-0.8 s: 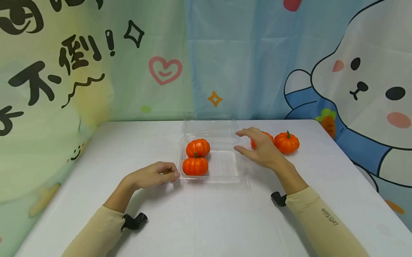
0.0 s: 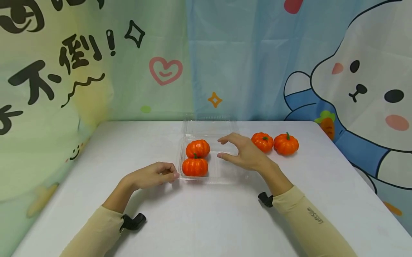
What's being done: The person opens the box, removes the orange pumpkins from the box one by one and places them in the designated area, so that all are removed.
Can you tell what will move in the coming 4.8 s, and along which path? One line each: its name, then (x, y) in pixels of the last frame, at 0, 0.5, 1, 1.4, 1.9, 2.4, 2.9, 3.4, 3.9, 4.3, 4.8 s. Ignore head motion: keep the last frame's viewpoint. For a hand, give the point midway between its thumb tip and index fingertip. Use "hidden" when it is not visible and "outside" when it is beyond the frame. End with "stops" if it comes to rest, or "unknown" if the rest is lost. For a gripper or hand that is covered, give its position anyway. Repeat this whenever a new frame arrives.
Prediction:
small orange pumpkin: (195, 167) (195, 167) (195, 167) (194, 167) (194, 167) (195, 167) (197, 164) (205, 164) (214, 161) (226, 156) (238, 155)
right hand: (223, 149) (214, 154) (207, 160) (205, 161) (201, 162) (201, 162) (204, 159) (213, 160) (221, 159) (232, 154) (246, 153)

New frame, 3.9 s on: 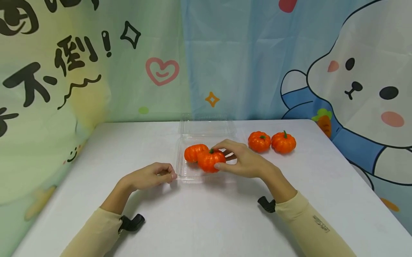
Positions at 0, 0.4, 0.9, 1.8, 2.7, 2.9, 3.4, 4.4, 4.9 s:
small orange pumpkin: (211, 161) (223, 156) (236, 154) (257, 155) (266, 162) (267, 163) stops
right hand: (219, 158) (230, 153) (243, 152) (263, 155) (272, 161) (273, 162) (273, 162) (262, 150) (249, 143)

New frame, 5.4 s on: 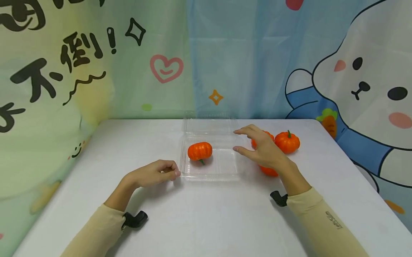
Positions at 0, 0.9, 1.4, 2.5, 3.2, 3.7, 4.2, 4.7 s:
small orange pumpkin: (200, 151) (200, 151) (200, 151) (203, 151) (208, 152) (213, 148) (228, 142) (240, 139)
right hand: (238, 142) (219, 146) (208, 153) (205, 153) (211, 152) (216, 149) (233, 142) (246, 140)

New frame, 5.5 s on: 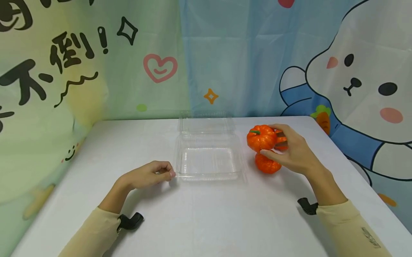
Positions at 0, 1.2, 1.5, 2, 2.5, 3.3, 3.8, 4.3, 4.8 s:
small orange pumpkin: (261, 138) (294, 142) (297, 147) (297, 153) (297, 156) (294, 160) stops
left hand: (179, 176) (179, 175) (178, 176) (178, 176) (179, 176) (177, 174) (177, 153) (179, 130) (184, 128)
right hand: (268, 140) (299, 143) (303, 148) (303, 153) (303, 156) (299, 159) (293, 143) (258, 125) (242, 120)

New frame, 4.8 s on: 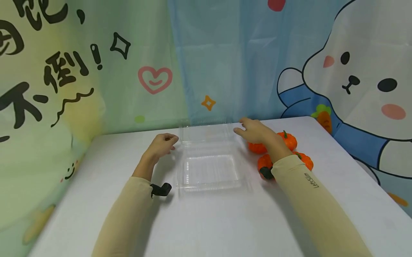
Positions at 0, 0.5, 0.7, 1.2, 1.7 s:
left hand: (183, 137) (184, 136) (184, 135) (180, 137) (173, 145)
right hand: (241, 125) (237, 128) (238, 128) (237, 125) (239, 139)

